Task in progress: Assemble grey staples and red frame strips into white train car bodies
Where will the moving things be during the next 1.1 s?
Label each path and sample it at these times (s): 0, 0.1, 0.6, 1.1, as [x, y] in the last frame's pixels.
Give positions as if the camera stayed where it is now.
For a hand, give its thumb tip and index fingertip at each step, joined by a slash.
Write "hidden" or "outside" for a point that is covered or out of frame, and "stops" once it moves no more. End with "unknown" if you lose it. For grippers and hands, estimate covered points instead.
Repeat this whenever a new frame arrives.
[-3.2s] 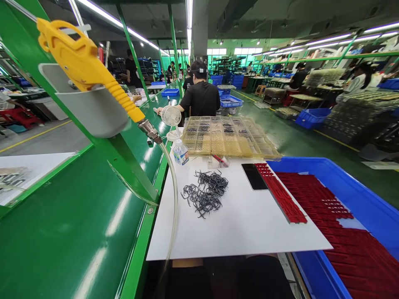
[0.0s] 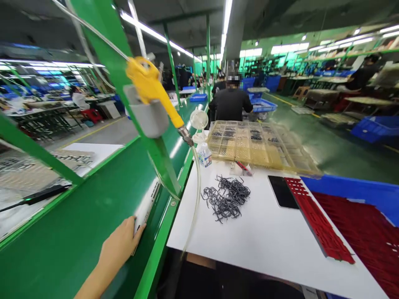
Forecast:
yellow air blow gun: [153, 87] [153, 87] [147, 86] outside
white train car body: [144, 212] [141, 214] [151, 257] outside
left hand: [141, 226]/[135, 227] [131, 231]/[129, 236] unknown

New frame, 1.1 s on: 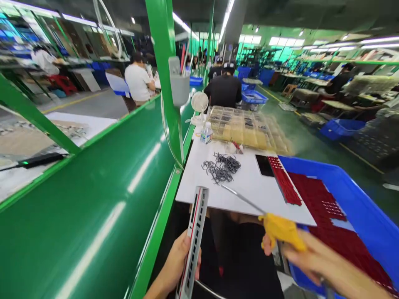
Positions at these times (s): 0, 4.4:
yellow air blow gun: [282, 230] [190, 87]
white train car body: [194, 245] [201, 231]
red frame strip: [282, 180] [247, 197]
left hand: [190, 234]/[199, 245] [203, 239]/[198, 243]
right hand: [284, 234]/[266, 239] [243, 190]/[247, 185]

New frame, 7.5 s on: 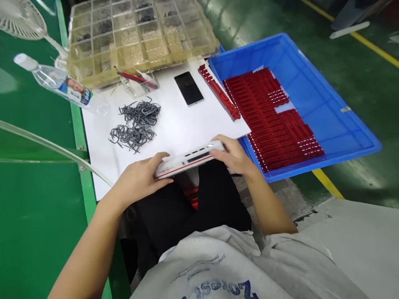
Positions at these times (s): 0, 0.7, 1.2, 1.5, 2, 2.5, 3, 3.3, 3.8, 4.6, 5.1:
white train car body: [184, 161] [178, 208] [178, 218] [177, 220] [165, 232] [168, 231] [170, 228] [153, 252] [141, 241] stops
grey staple: hidden hidden hidden hidden hidden hidden hidden hidden hidden [133, 135] [128, 119]
left hand: [173, 177]/[168, 159] [143, 239]/[139, 217] [140, 241]/[130, 225] [135, 244]/[129, 227] [163, 241]/[158, 227] [170, 240]/[162, 235] [174, 236]/[175, 242] [153, 262]/[173, 248] [153, 240]/[152, 232] [156, 232]/[160, 220] [153, 230]/[158, 222]
right hand: [207, 152]/[209, 150] [215, 186]/[214, 171] [184, 229]/[185, 199] [182, 233]/[187, 204] [174, 247]/[182, 204] [184, 230]/[197, 205] [181, 191]/[183, 184] [166, 212]/[165, 198] [147, 143]/[140, 140] [131, 135]/[134, 138] [127, 123]/[134, 126]

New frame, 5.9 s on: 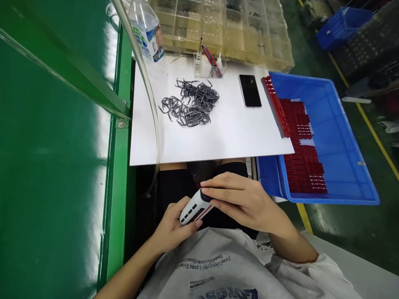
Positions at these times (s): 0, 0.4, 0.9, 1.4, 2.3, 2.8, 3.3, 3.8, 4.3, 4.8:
white train car body: [192, 212] [194, 221] [207, 230] [212, 226] [213, 226] [214, 227] [214, 232] [207, 243] [187, 224] [173, 210]
grey staple: [204, 196] [207, 207] hidden hidden hidden hidden hidden hidden hidden hidden
left hand: [202, 219]/[193, 218] [205, 228]/[197, 224] [214, 240]/[207, 234] [221, 240]/[210, 224] [219, 234]/[209, 226] [221, 236]/[211, 227] [222, 242]/[212, 231] [221, 278]/[215, 217] unknown
right hand: [213, 202]/[199, 194] [213, 221]/[200, 206] [234, 232]/[221, 219] [240, 248]/[234, 218] [233, 230]/[232, 214] [236, 231]/[230, 220] [238, 238]/[231, 226] [235, 210]/[228, 191] [190, 168]/[187, 160] [190, 92]/[187, 92]

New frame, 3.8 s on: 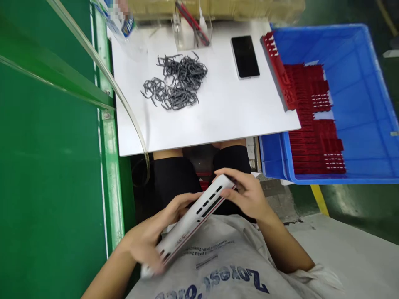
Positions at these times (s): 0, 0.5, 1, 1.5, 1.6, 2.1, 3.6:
white train car body: [187, 226] [172, 208] [161, 195] [158, 200] [159, 200] [169, 193] [204, 214]
grey staple: hidden hidden [167, 65] [206, 90] [210, 102] [206, 109] [224, 200]
right hand: [217, 193]/[213, 174] [172, 153]/[170, 145] [164, 66]/[164, 68] [208, 82]/[200, 90] [213, 93]/[202, 98] [205, 116]/[199, 112] [231, 207]/[219, 195]

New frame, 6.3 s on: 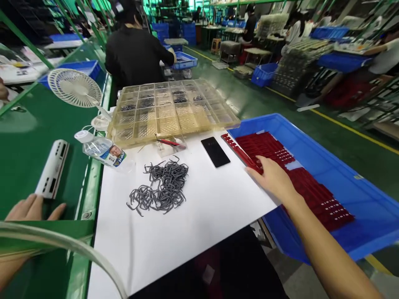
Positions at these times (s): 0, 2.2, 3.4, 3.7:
red frame strip: [244, 155] [211, 201] stops

